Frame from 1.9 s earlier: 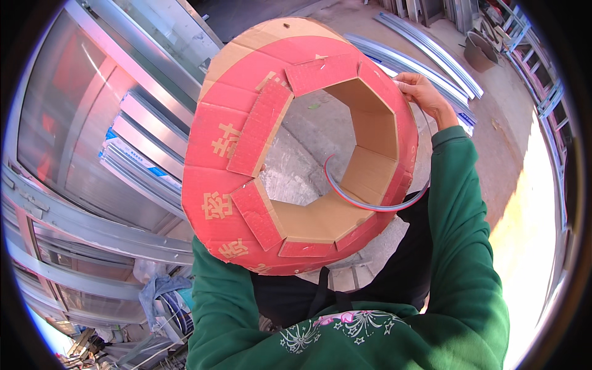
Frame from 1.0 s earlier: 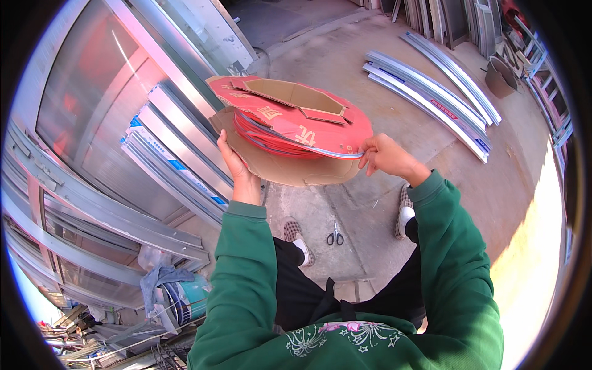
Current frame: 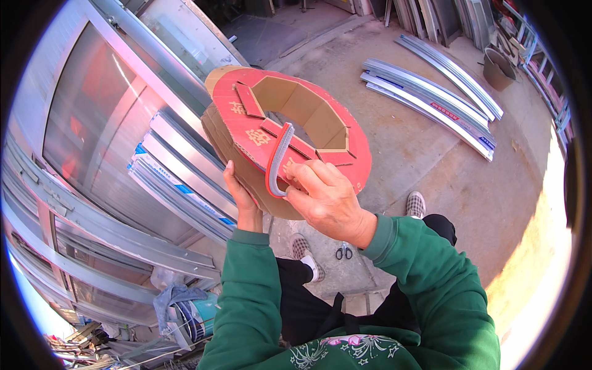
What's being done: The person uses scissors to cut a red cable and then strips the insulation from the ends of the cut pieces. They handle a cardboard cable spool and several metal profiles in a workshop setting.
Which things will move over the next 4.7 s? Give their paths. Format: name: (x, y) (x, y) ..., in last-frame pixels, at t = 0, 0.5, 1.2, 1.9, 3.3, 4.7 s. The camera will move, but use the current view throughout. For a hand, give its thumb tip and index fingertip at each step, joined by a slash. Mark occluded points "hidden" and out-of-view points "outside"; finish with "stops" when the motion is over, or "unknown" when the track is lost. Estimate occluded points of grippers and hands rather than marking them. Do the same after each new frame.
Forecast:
red cardboard spool of red and grey cable: (285, 139) (284, 145) (309, 158) (305, 155) (303, 198) (317, 193)
left hand: (227, 162)/(243, 145) (250, 158)/(257, 142) (287, 157)/(290, 149) (313, 173)/(301, 157) (281, 177)/(278, 176) (293, 160)/(288, 165)
right hand: (297, 198)/(300, 194) (302, 178)/(308, 171) (336, 139)/(341, 138) (343, 127)/(345, 125) (325, 179)/(324, 177) (344, 245)/(344, 243)

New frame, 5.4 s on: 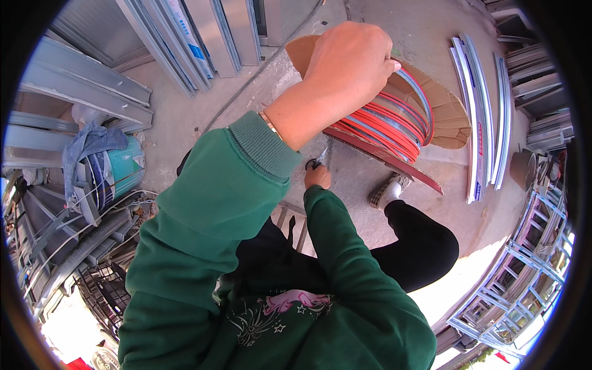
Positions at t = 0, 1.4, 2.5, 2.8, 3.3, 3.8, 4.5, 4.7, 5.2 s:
black-handled scissors: (314, 163) (438, 119) (416, 115) (416, 114) (415, 113) (428, 136) (402, 69) (400, 70) (397, 63)
left hand: (394, 66)/(376, 61) (392, 65)/(380, 57) (394, 75)/(399, 65) (397, 80)/(402, 70) (401, 79)/(399, 65) (392, 60)/(387, 47) (422, 59)/(394, 68) (421, 59)/(395, 64) (413, 49)/(380, 60)
right hand: (308, 163)/(315, 170) (438, 140)/(441, 120) (412, 126)/(421, 124) (414, 125)/(424, 124) (412, 123)/(415, 119) (426, 133)/(431, 125) (428, 99)/(428, 94) (418, 114)/(417, 110) (425, 123)/(427, 120)

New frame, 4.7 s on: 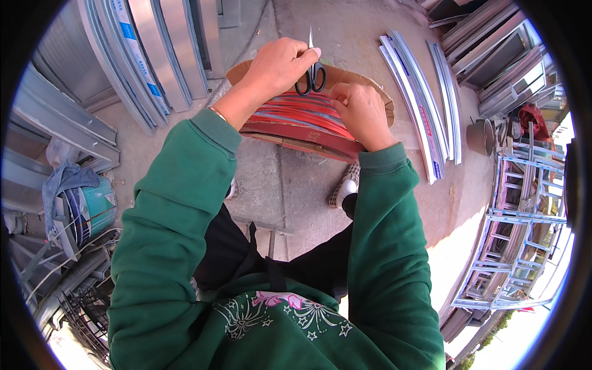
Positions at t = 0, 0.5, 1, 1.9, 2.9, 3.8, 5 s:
left hand: (321, 52)/(306, 65) (314, 48)/(292, 65) (311, 46)/(300, 58) (311, 47)/(290, 59) (310, 52)/(298, 67) (310, 59)/(299, 74) (323, 56)/(306, 72)
right hand: (336, 100)/(335, 98) (343, 106)/(345, 103) (347, 120)/(346, 111) (334, 118)/(334, 114) (326, 95)/(319, 100) (321, 101)/(314, 110) (341, 94)/(340, 91)

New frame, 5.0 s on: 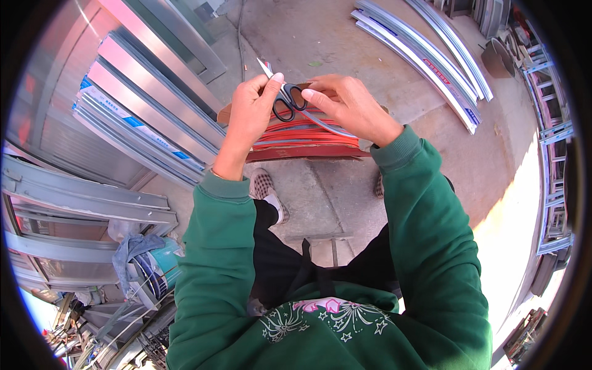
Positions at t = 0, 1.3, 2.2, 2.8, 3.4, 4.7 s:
red cardboard spool of red and grey cable: (301, 129) (302, 107) (303, 104) (280, 100) (252, 74) (255, 78)
black-handled scissors: (282, 92) (343, 59) (392, 39) (375, 43) (371, 47) (347, 57)
left hand: (278, 74)/(277, 93) (305, 90)/(308, 90) (259, 80)/(272, 73) (228, 73)/(243, 65) (159, 83)/(182, 65) (167, 77)/(189, 62)
right hand: (309, 98)/(312, 94) (330, 66)/(341, 75) (380, 43)/(384, 33) (362, 47)/(368, 39) (359, 51)/(365, 44) (342, 66)/(343, 56)

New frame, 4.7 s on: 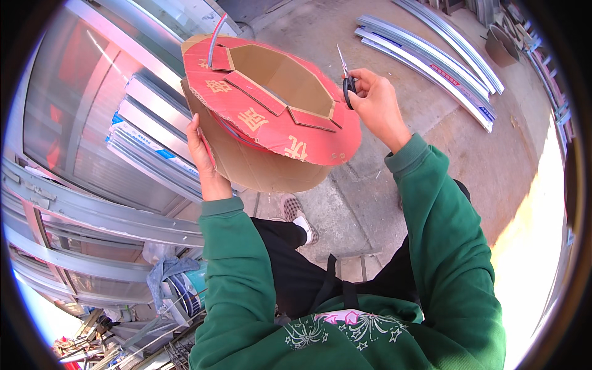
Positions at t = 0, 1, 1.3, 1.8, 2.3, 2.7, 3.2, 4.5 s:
red cardboard spool of red and grey cable: (270, 111) (300, 118) (300, 118) (291, 107) (284, 116) (291, 117) stops
black-handled scissors: (347, 80) (351, 78) (372, 67) (381, 64) (384, 63) (375, 64) (384, 60) (368, 73)
left hand: (193, 116)/(211, 101) (236, 91)/(267, 87) (278, 100)/(282, 88) (274, 102)/(279, 84) (281, 93)/(281, 78) (283, 93)/(283, 81) (307, 107)/(285, 73) (258, 89)/(280, 93)
right hand: (344, 90)/(344, 80) (343, 90)/(346, 73) (358, 77)/(364, 65) (366, 67)/(372, 60) (371, 65)/(372, 60) (363, 71)/(364, 63) (370, 62)/(371, 56) (355, 82)/(357, 71)

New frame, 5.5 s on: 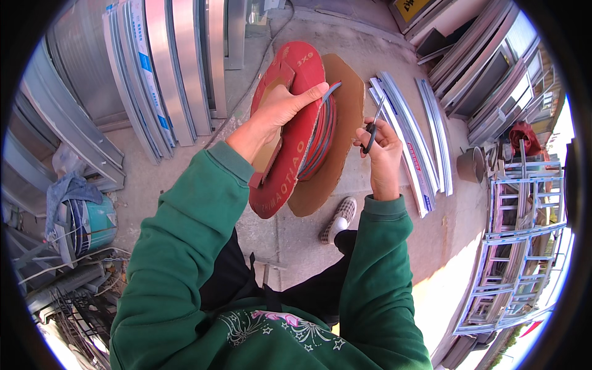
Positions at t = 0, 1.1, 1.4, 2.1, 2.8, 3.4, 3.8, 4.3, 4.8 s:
red cardboard spool of red and grey cable: (308, 129) (283, 120) (207, 121) (184, 132) (190, 132) (220, 134) stops
black-handled scissors: (373, 129) (374, 117) (366, 116) (359, 120) (353, 124) (332, 128) (314, 143) (297, 151) (299, 147)
left hand: (326, 86)/(317, 98) (217, 89)/(232, 89) (165, 103)/(171, 101) (198, 86)/(196, 97) (189, 99)/(187, 94) (241, 67)/(245, 86) (255, 75)/(260, 101) (264, 89)/(271, 101) (277, 109)/(283, 96)
right hand: (359, 130)/(363, 120) (364, 113)/(365, 112) (357, 113)/(359, 112) (351, 116)/(350, 117) (345, 123)/(346, 124) (324, 132)/(329, 130) (309, 150)/(316, 141) (298, 161)/(302, 148) (298, 159)/(303, 145)

